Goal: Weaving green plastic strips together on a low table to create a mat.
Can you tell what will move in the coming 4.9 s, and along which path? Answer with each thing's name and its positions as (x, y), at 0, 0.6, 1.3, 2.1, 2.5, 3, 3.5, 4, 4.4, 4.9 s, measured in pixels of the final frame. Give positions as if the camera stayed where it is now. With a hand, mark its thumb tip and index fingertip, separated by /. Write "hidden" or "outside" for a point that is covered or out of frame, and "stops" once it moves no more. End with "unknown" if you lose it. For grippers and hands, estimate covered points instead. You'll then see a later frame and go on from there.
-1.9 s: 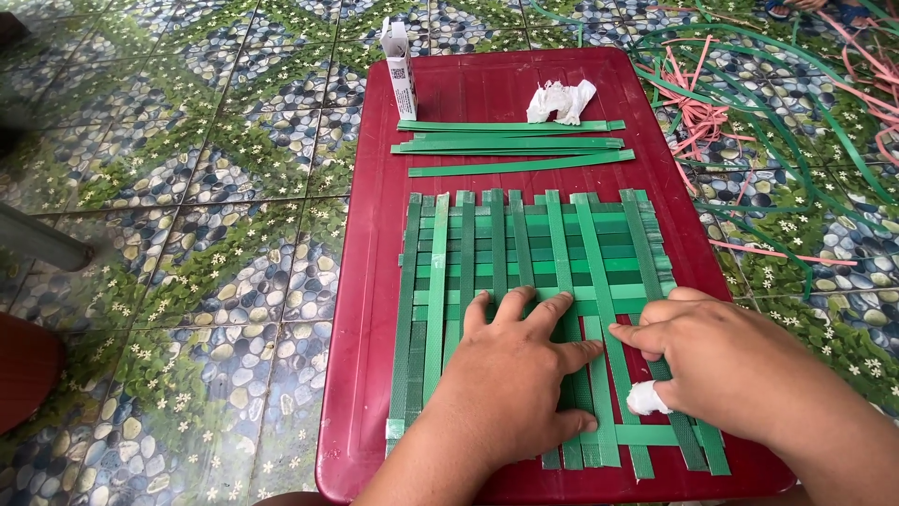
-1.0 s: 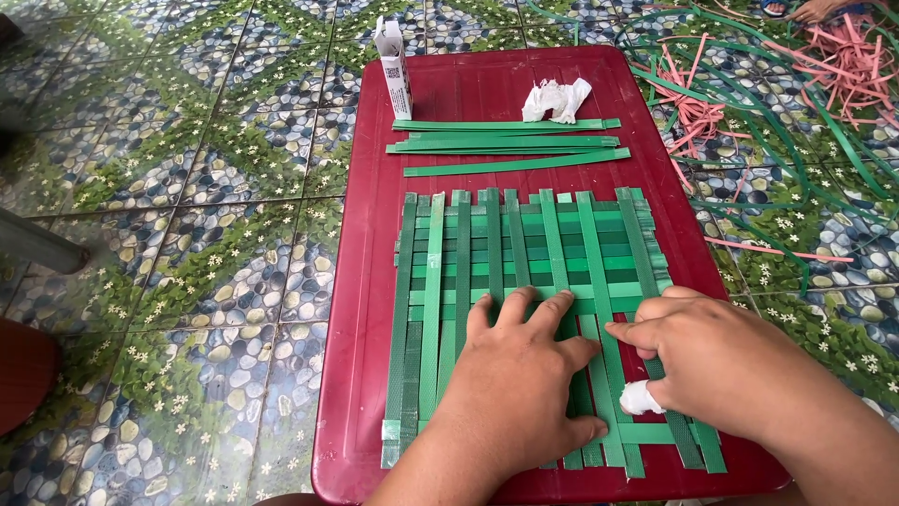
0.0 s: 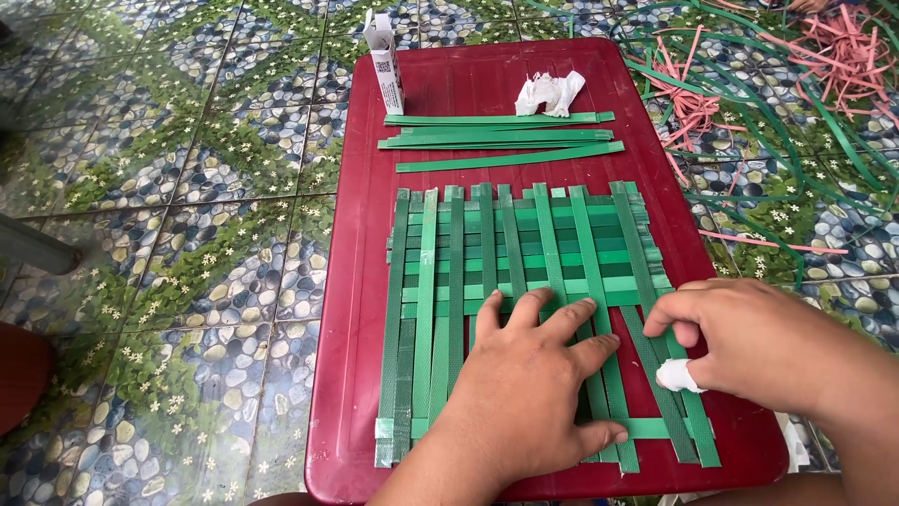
left hand: (621, 438)/(614, 340) (626, 442)/(623, 349) (630, 443)/(629, 371) (631, 441)/(630, 371) (629, 444)/(629, 370) (630, 444)/(630, 371) (641, 443)/(635, 370) (628, 438)/(633, 351) (631, 440)/(612, 355) (634, 450)/(611, 353)
right hand: (699, 361)/(659, 344) (641, 379)/(639, 342) (696, 354)/(653, 335) (685, 357)/(666, 338) (685, 355)/(664, 319) (689, 359)/(670, 318) (693, 290)/(675, 279) (659, 345)/(645, 307) (663, 376)/(632, 336) (683, 369)/(621, 336)

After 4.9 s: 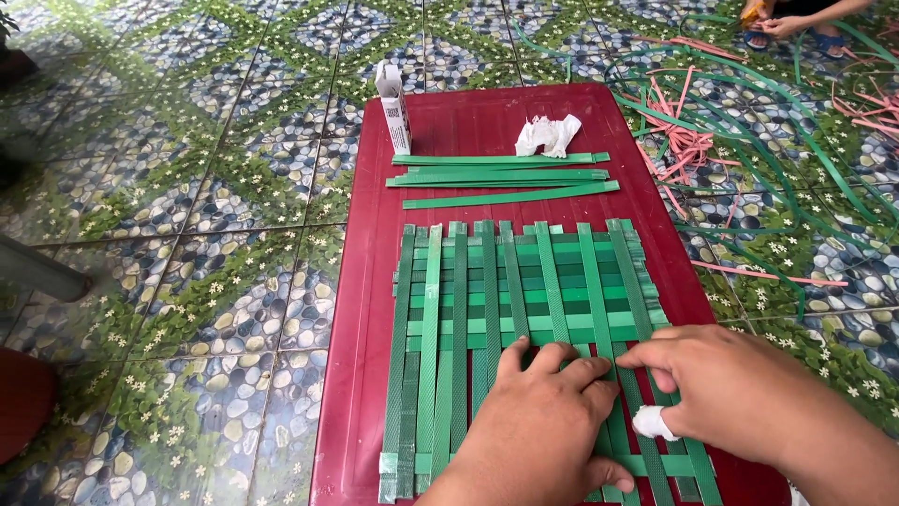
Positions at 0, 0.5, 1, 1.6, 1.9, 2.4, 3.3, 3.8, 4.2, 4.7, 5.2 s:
green plastic strip: hidden (514, 167) (531, 165) (502, 146) (604, 117) (628, 301) (741, 342) (771, 338) (792, 335) (813, 332) (811, 330)
left hand: (635, 488)/(610, 389) (485, 242)/(486, 209) (452, 181)/(459, 172) (437, 157)/(428, 161) (484, 207)/(479, 198) (505, 355)/(527, 325) (444, 326)/(442, 292) (379, 295)/(379, 286) (537, 357)/(534, 324) (619, 450)/(619, 392) (630, 461)/(628, 398)
right hand: (681, 405)/(620, 371) (679, 289)/(655, 268) (698, 260)/(677, 234) (705, 270)/(677, 243) (721, 249)/(707, 214) (739, 275)/(722, 260) (886, 264)/(859, 261) unknown

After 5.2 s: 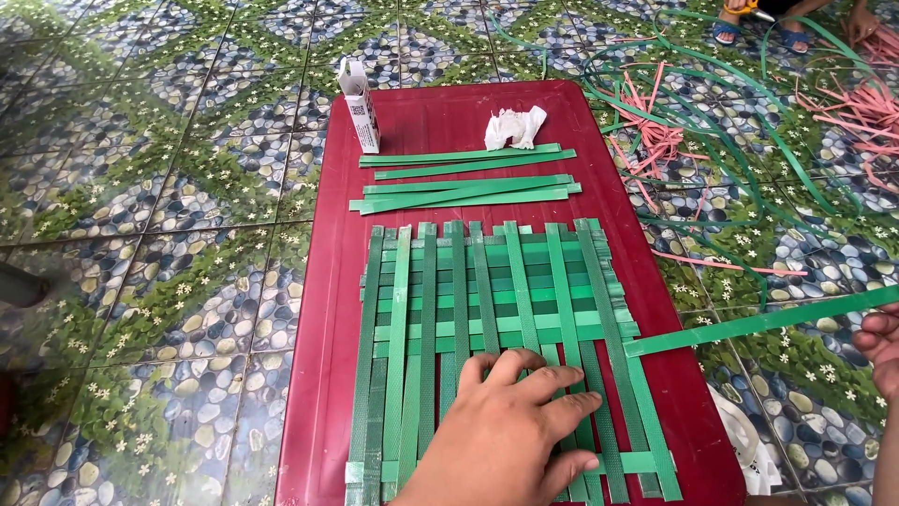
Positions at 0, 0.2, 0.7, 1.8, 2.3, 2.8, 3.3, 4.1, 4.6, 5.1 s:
green plastic strip: (773, 320) (766, 319) (728, 321) (715, 318) (725, 317) (703, 328) (683, 330) (671, 330) (663, 336) (651, 336)
left hand: (595, 465)/(595, 401) (598, 469)/(598, 402) (599, 472)/(598, 407) (599, 470)/(598, 409) (599, 470)/(598, 408) (600, 464)/(589, 401) (589, 464)/(574, 408) (542, 445)/(527, 424) (548, 443)/(526, 416) (508, 446)/(498, 362)
right hand: outside/(885, 305) outside/(881, 292) (838, 314)/(829, 296) (843, 289)/(836, 281) (865, 276)/(857, 272) (815, 301)/(808, 292) (800, 300)/(797, 296) (792, 299)/(782, 289) (778, 307)/(761, 300) (774, 308)/(759, 302)

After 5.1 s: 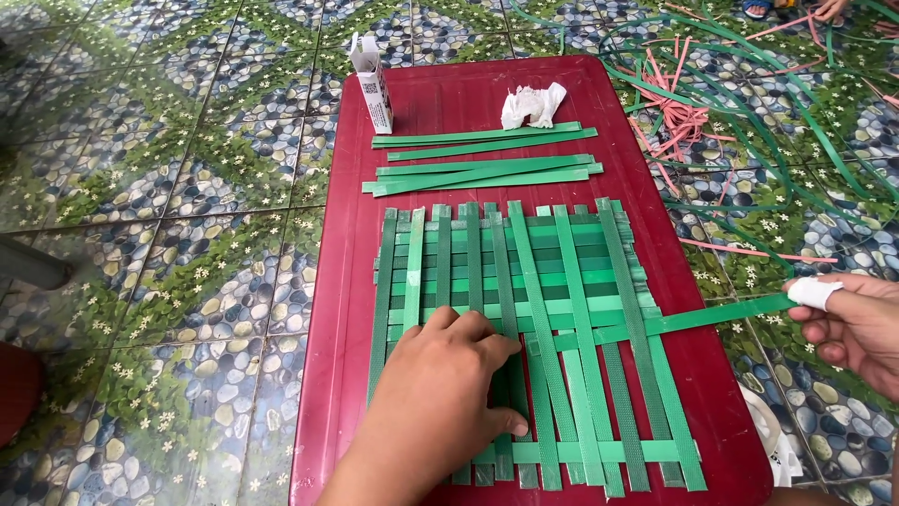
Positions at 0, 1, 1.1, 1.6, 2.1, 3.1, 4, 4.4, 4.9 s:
green plastic strip: (670, 323) (665, 326) (663, 326) (656, 330) (656, 329) (639, 327) (620, 330) (621, 332) (590, 334)
left hand: (522, 431)/(512, 346) (521, 429)/(530, 365) (522, 429)/(530, 366) (521, 429)/(502, 391) (530, 488)/(487, 463) (495, 476)/(477, 433) (509, 486)/(479, 431) (490, 475)/(453, 445) (490, 474)/(456, 442)
right hand: (804, 295)/(787, 289) (800, 295)/(785, 293) (800, 298)/(784, 294) (782, 308)/(765, 304) (773, 299)/(761, 301) (772, 296)/(759, 295) (751, 305)/(727, 299) (749, 314)/(736, 301) (724, 321)/(711, 307)

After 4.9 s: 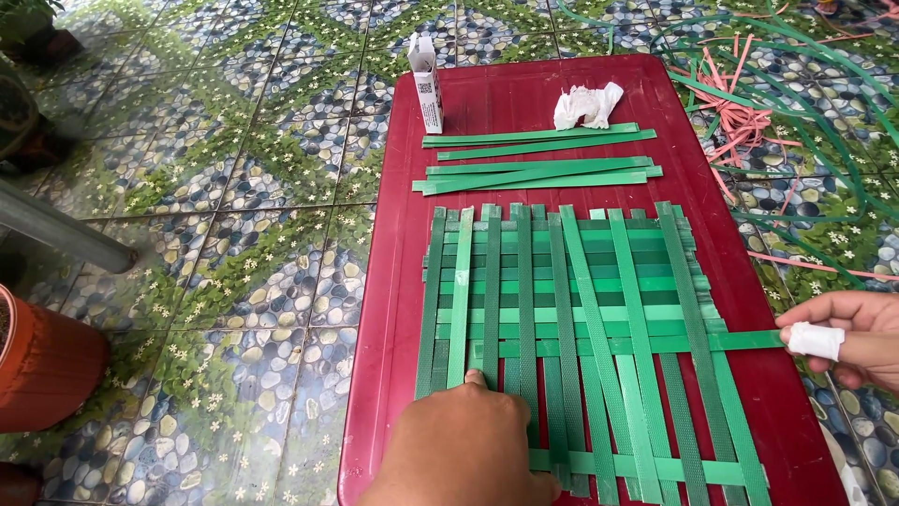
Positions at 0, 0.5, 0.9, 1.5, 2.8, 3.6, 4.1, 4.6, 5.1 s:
green plastic strip: (641, 346) (639, 343) (625, 346) (598, 346) (590, 345) (585, 348) (574, 348) (581, 339) (578, 336)
left hand: (548, 484)/(510, 447) (520, 471)/(473, 446) (503, 450)/(455, 434) (473, 423)/(459, 392) (427, 351)/(426, 340) (441, 332)/(431, 290) (496, 315)/(468, 249) (566, 340)/(540, 268) (579, 322)/(549, 256)
right hand: (795, 341)/(779, 324) (789, 344)/(779, 323) (783, 342)/(774, 319) (770, 340)/(751, 316) (775, 355)/(732, 321) (755, 333)/(729, 314) (619, 328)/(640, 253) (589, 355)/(623, 276) (601, 336)/(626, 259)

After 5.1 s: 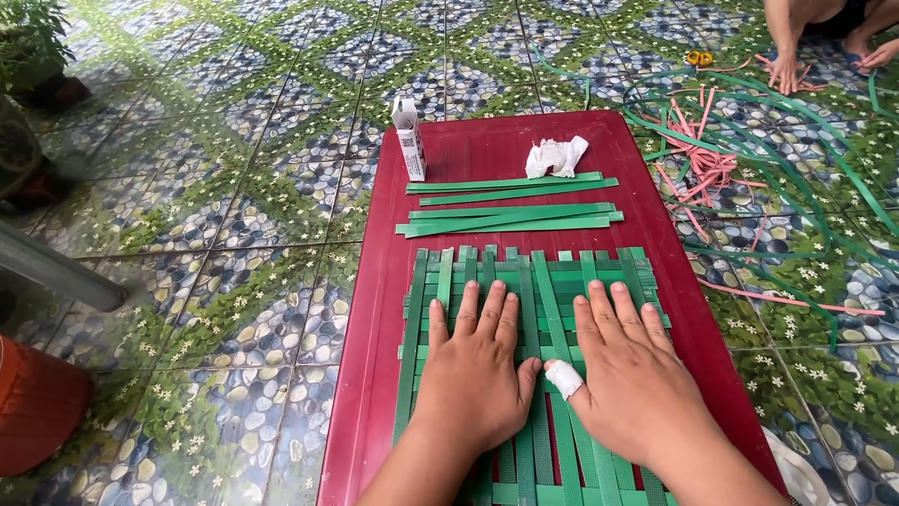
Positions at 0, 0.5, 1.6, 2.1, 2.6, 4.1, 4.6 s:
green plastic strip: (508, 219) (508, 219) (508, 219) (515, 205) (586, 296) hidden hidden
left hand: (541, 358)/(513, 295) (536, 340)/(508, 278) (414, 244)/(416, 217) (421, 225)/(430, 217) (482, 351)/(493, 342) (505, 370)/(508, 361) (600, 477)/(593, 412)
right hand: (564, 371)/(580, 298) (565, 356)/(582, 283) (659, 278)/(668, 230) (696, 271)/(694, 228) (711, 286)/(683, 245) unknown

